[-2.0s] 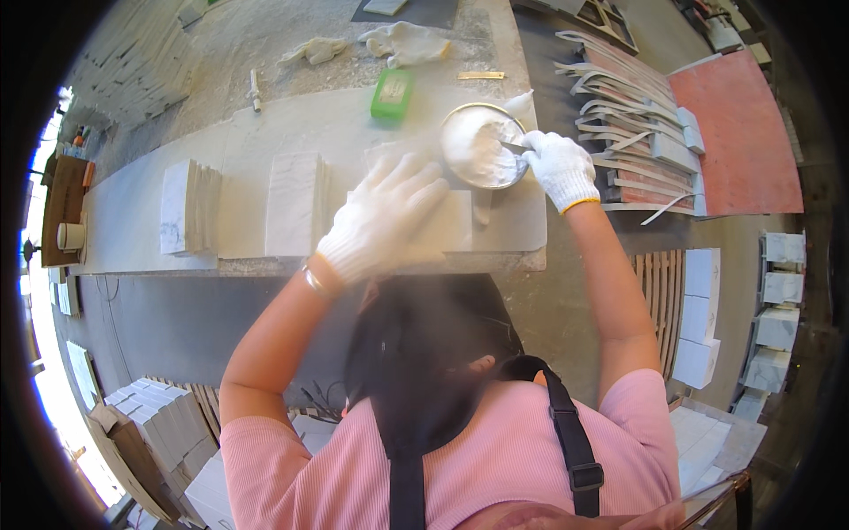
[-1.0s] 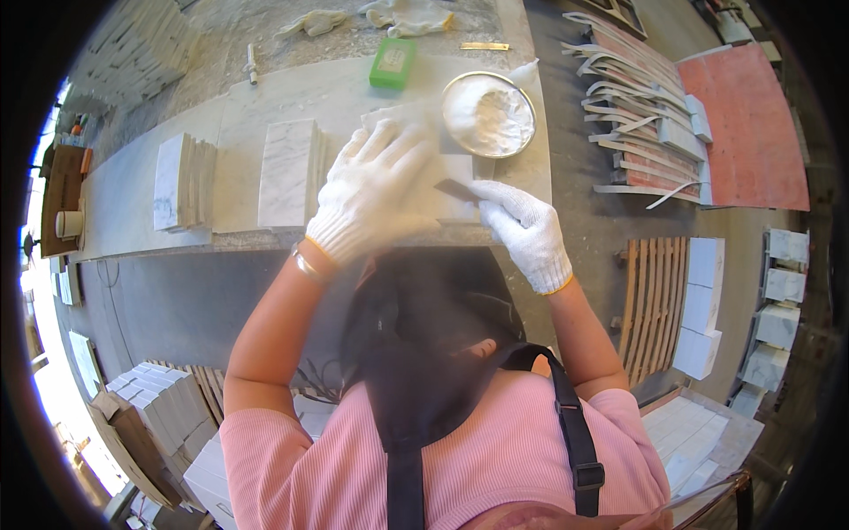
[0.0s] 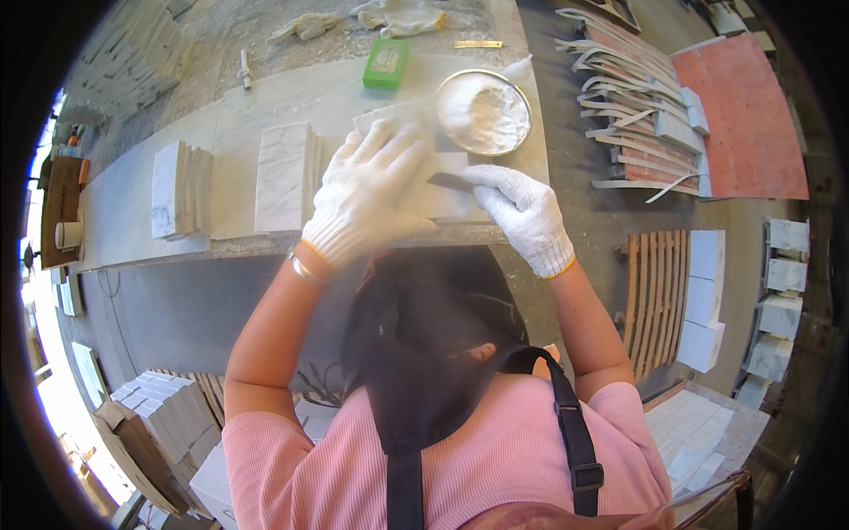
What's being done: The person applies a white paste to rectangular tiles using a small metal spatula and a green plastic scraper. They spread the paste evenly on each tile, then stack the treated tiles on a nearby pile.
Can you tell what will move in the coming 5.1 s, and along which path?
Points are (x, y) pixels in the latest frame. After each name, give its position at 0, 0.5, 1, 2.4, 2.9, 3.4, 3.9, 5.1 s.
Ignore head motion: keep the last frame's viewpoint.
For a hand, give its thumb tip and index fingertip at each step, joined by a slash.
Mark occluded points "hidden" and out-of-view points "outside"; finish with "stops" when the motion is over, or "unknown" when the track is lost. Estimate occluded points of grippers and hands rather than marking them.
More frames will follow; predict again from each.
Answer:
small metal spatula: (451, 182) (444, 213) (466, 173) (453, 214) (457, 211) (459, 205) (495, 210) (532, 214)
left hand: (425, 223)/(422, 145) (423, 225)/(421, 143) (429, 231)/(422, 151) (418, 237)/(418, 151) (417, 235)/(419, 151) (426, 236)/(426, 151) (421, 227)/(426, 155) (429, 221)/(436, 179)
right hand: (481, 195)/(468, 175) (479, 216)/(465, 195) (476, 187)/(468, 161) (463, 222)/(447, 200) (471, 220)/(449, 196) (471, 215)/(453, 189) (498, 227)/(489, 201) (543, 238)/(541, 209)

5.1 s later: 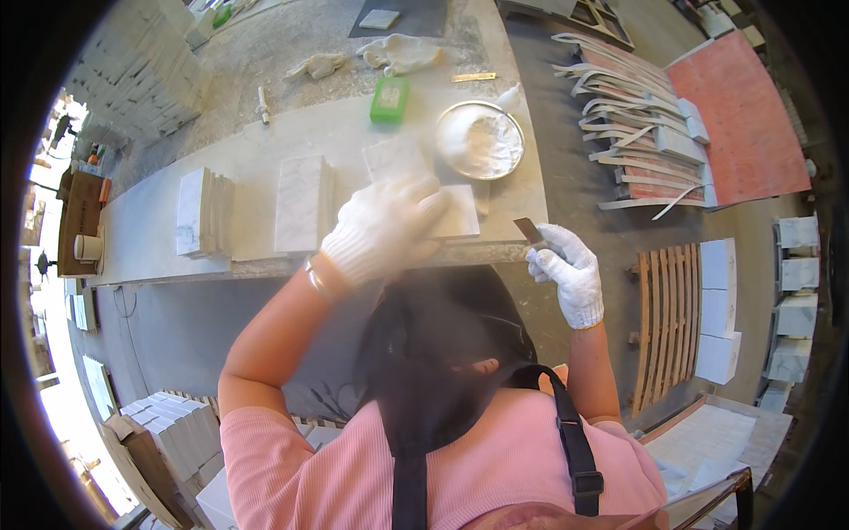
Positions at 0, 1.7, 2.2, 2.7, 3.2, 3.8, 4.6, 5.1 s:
small metal spatula: (529, 232) (506, 155) (437, 151) (454, 233) (507, 144) (518, 160) (517, 169) (507, 148)
white marble tile: (427, 213) (422, 209) (412, 206) (428, 202) (429, 246) (445, 267) (432, 270) (424, 264)
left hand: (432, 241)/(437, 202) (431, 245)/(428, 165) (437, 249)/(422, 163) (445, 242)/(427, 166) (398, 194)/(453, 211) (409, 218)/(470, 236) (381, 218)/(454, 233) (371, 217)/(448, 222)
right hand: (540, 253)/(538, 227) (522, 178)/(520, 155) (472, 168)/(459, 147) (484, 241)/(473, 219) (524, 150)/(520, 136) (473, 183)/(459, 163) (521, 195)/(535, 184) (521, 157)/(521, 143)

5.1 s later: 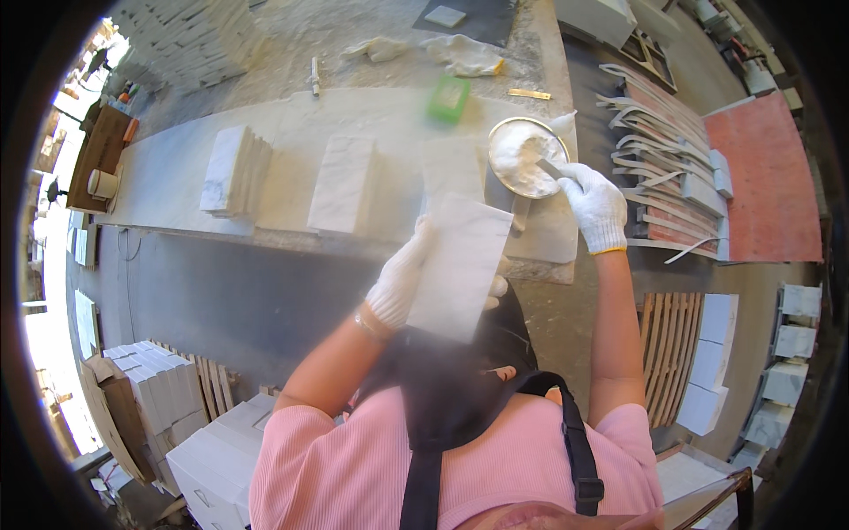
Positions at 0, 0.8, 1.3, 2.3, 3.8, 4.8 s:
green plastic block: (448, 99) (448, 99) (443, 120) (515, 236) (491, 88) (491, 88)
white marble tile: (459, 268) (436, 226) (461, 221) stops
left hand: (417, 211)/(489, 231) (451, 218)/(450, 203) (466, 247)/(477, 182) (464, 251)/(472, 180) stops
right hand: (563, 182)/(566, 168) (504, 133)/(498, 113) (451, 104)/(427, 89) (514, 244)/(533, 195) (498, 260)/(504, 249) (545, 238)/(547, 235)

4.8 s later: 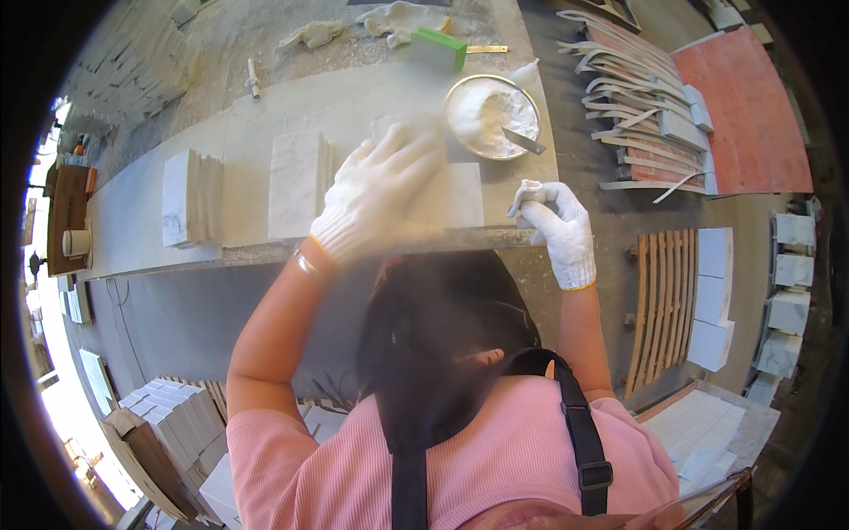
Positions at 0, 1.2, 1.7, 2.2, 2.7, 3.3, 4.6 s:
white marble tile: (430, 197) (430, 197) (430, 197) (427, 186) (366, 206) (370, 215) (287, 187)
left hand: (432, 232)/(435, 151) (434, 233)/(439, 152) (433, 232)/(436, 151) (430, 222)/(416, 146) (334, 187)/(344, 168) (339, 203)/(348, 188) (387, 203)/(370, 175)
right hand: (523, 201)/(525, 198) (483, 202)/(486, 193) (485, 199)/(488, 190) (483, 187)/(483, 173) (508, 177)/(506, 163) (417, 254)/(419, 192) (465, 208)/(467, 184)

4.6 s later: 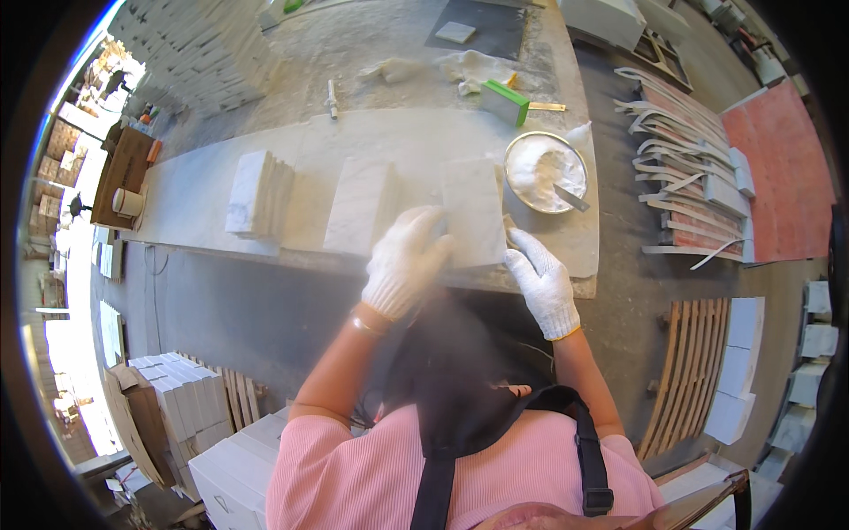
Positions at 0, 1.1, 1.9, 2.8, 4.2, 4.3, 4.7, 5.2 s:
white marble tile: (472, 212) (491, 230) (472, 286) (353, 200) (353, 200) (353, 200) (353, 200) hidden
white marble tile: hidden hidden (474, 193) (473, 214) (524, 309) (524, 312) (457, 241) (359, 200)
left hand: (444, 237)/(431, 210) (416, 242)/(415, 217) (460, 287)/(457, 242) (427, 246)/(424, 224) (506, 331)/(516, 302) (507, 333)/(517, 303) (439, 263)/(440, 222) (334, 202)/(342, 182)
right hand: (512, 252)/(516, 231) (514, 261)/(512, 276) (537, 222)/(525, 222) (511, 263)/(506, 242) (549, 300)/(540, 297) (560, 278)/(549, 277) (582, 264)/(562, 266) (566, 267)/(549, 267)

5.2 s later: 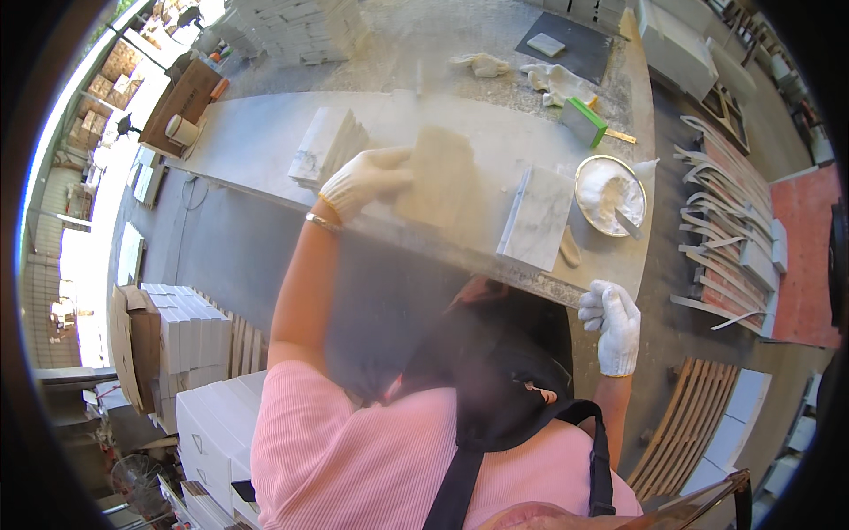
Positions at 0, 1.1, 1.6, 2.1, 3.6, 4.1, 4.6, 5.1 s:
white marble tile: (539, 217) (537, 218) (533, 234) (449, 186) (437, 175) stops
white marble tile: hidden hidden hidden (536, 221) (536, 221) (538, 221) (523, 255) (385, 182)
left hand: (410, 172)/(418, 156) (498, 265)/(495, 237) (502, 270)/(498, 255) (412, 202)/(426, 202) (517, 243)/(529, 214) (491, 271)/(495, 253) (503, 279)/(500, 238) (374, 205)/(372, 162)
right hand: (610, 288)/(594, 286) (546, 275)/(556, 254) (541, 304)/(541, 278) (556, 306)/(553, 279) (571, 293)/(570, 275) (541, 263)/(543, 267) (535, 312)/(537, 299) (554, 286)/(549, 274)

